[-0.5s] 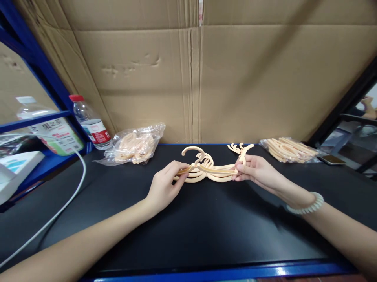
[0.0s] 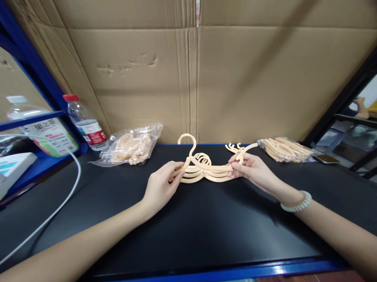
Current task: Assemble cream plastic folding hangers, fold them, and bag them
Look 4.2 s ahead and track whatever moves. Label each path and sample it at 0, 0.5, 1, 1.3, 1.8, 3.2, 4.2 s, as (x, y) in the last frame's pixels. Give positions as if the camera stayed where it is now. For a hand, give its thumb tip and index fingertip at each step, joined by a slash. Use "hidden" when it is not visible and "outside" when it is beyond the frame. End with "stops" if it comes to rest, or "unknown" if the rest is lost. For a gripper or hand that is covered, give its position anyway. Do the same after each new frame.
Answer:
cream plastic folding hanger: (191, 160) (192, 161) (204, 176) (204, 177) (205, 180) (207, 164) (207, 165)
cream plastic folding hanger: (204, 175) (204, 175) (204, 175) (204, 175) (206, 176) (207, 160) (207, 162)
stack of cream hangers: (206, 168) (206, 168) (206, 168) (206, 168) (207, 168) (208, 156) (207, 157)
cream hanger end piece: (242, 154) (249, 151) (254, 170) (253, 172) hidden hidden hidden
left hand: (183, 172)/(185, 167) (182, 175)/(187, 168) (186, 184)/(193, 181) (187, 184)/(192, 184) (190, 185)/(198, 173) (190, 171)/(193, 158) (190, 175)/(197, 168)
right hand: (231, 164)/(231, 163) (250, 152)/(249, 154) (257, 167)/(259, 169) (258, 170)/(259, 172) (233, 173)/(230, 161) (224, 167)/(221, 154) (227, 165)/(222, 163)

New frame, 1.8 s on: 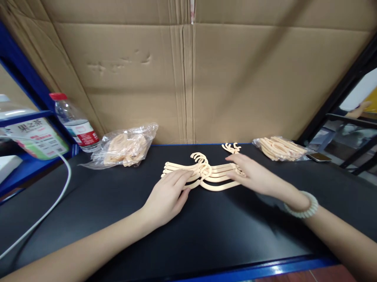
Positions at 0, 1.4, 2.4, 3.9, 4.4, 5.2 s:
cream plastic folding hanger: (201, 181) (204, 164) stops
cream plastic folding hanger: (203, 177) (203, 161) stops
stack of cream hangers: (203, 169) (204, 156) stops
left hand: (186, 187)/(194, 174) (187, 172)/(189, 158) (186, 176)/(193, 169) (199, 199)/(207, 199) stops
right hand: (229, 173)/(226, 161) (220, 167)/(218, 154) (223, 165)/(218, 163) (249, 143)/(247, 141) (249, 147)/(244, 147) (235, 152)/(224, 146)

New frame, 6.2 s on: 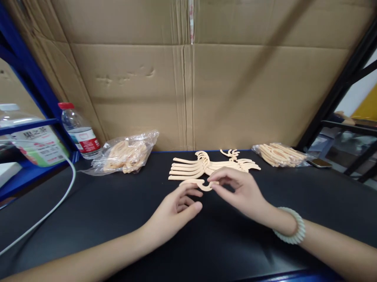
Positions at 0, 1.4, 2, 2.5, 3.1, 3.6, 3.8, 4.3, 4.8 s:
cream plastic folding hanger: (205, 172) (210, 169) (225, 168) (223, 168) (222, 169) (221, 172) (221, 172) (218, 164) (214, 167)
cream hanger end piece: hidden (268, 180) hidden hidden (266, 177) (265, 177) (266, 179) (275, 191) (273, 192)
cream hanger end piece: (198, 183) (166, 171) (167, 169) (169, 169) (168, 170) (167, 172) (167, 172) (161, 178) (160, 188)
left hand: (202, 204)/(202, 191) (182, 180)/(178, 183) (180, 177)/(176, 178) (180, 177)/(177, 181) (179, 178)/(175, 182) (180, 183)/(173, 184) (180, 183)/(171, 184) (179, 180)/(171, 182) (202, 247)/(212, 241)
right hand: (214, 184)/(210, 182) (225, 178)/(227, 180) (229, 174)/(228, 177) (229, 175)/(227, 175) (228, 175)/(225, 173) (228, 177)/(224, 175) (228, 178)/(224, 175) (227, 176)/(224, 169) (224, 180)/(219, 174)

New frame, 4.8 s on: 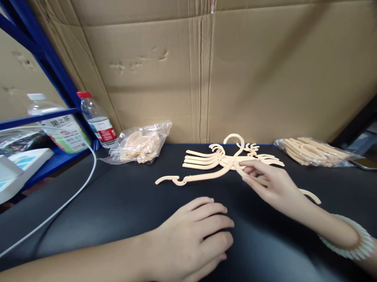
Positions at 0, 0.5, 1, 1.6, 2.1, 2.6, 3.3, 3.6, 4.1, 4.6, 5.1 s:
cream plastic folding hanger: (233, 161) (227, 184) (223, 176) (222, 173) stops
cream hanger end piece: (309, 194) (298, 188) (291, 186) (289, 186) hidden hidden (285, 184) stops
cream hanger end piece: (174, 179) (167, 188) (168, 184) (168, 182) (168, 182) (168, 181) (170, 175) stops
cream hanger end piece: hidden hidden hidden hidden hidden hidden hidden hidden (253, 146) (251, 138) (207, 178)
left hand: (221, 247)/(232, 241) (213, 229)/(225, 206) (213, 224)/(222, 200) (210, 219)/(220, 199) (210, 220)/(221, 200) (211, 223)/(224, 204) (211, 223)/(224, 208) (212, 222)/(224, 207) (209, 222)/(224, 207) (212, 223)/(225, 203) (215, 185)/(214, 190)
right hand: (245, 175)/(238, 168) (243, 192)/(239, 194) (238, 186)/(229, 178) (226, 187)/(222, 164) (261, 186)/(258, 185) (260, 184)/(263, 186) (269, 152)/(267, 154) (263, 152)/(255, 145) (257, 149)/(248, 150) (261, 138)/(260, 138) (220, 186)/(220, 182)

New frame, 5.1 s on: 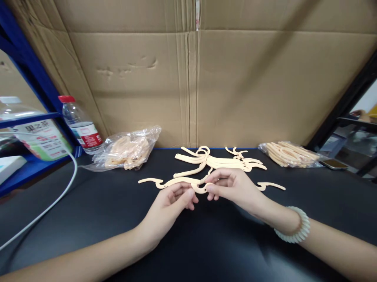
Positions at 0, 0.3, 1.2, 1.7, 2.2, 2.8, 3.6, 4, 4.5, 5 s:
cream plastic folding hanger: (206, 163) (206, 163) (208, 154) (226, 148) (225, 155) (222, 154) (211, 149) (216, 146) (207, 177) (209, 177)
cream hanger end piece: (157, 181) (157, 181) (157, 181) (157, 181) (157, 181) (157, 181) (157, 181) (157, 181) (153, 192) (152, 190)
cream hanger end piece: (192, 183) (191, 185) (163, 176) (154, 159) (161, 161) (162, 163) (151, 171) (159, 164) (151, 182) (156, 181)
left hand: (199, 189)/(199, 194) (197, 189)/(195, 195) (184, 177)/(180, 182) (172, 164)/(169, 166) (174, 169)/(171, 169) (175, 174)/(169, 174) (172, 173)/(164, 175) (195, 217)/(202, 207) (199, 243)/(210, 206) (198, 231)/(203, 197)
right hand: (204, 190)/(205, 186) (210, 177)/(208, 182) (231, 164)/(232, 166) (241, 155)/(242, 156) (241, 160)/(240, 160) (241, 159)/(240, 158) (237, 161)/(234, 162) (237, 162)/(235, 163) (238, 188)/(236, 192) (240, 191)/(241, 195)

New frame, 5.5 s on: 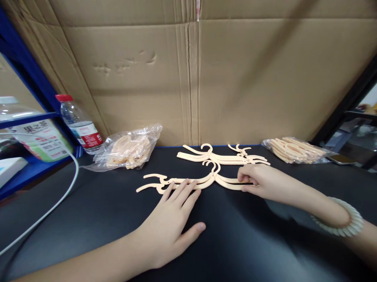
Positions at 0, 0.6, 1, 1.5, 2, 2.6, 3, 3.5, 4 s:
cream hanger end piece: (157, 186) (159, 185) (148, 186) (145, 187) (158, 186) stops
cream hanger end piece: hidden hidden hidden hidden hidden (244, 150) (244, 150) (243, 141) (200, 189)
left hand: (202, 225)/(205, 193) (194, 209)/(201, 187) (182, 186)/(190, 175) (182, 187)/(188, 175) (196, 212)/(209, 201) (197, 215)/(212, 209) (198, 216)/(210, 212) (200, 211)/(212, 203) (203, 189)/(203, 203)
right hand: (245, 186)/(244, 186) (247, 180)/(237, 174) (247, 181)/(243, 182) (248, 181)/(244, 181) (249, 160)/(248, 165) (250, 154)/(242, 151) (250, 155)/(243, 156) (251, 143)/(251, 144) (209, 188)/(214, 191)

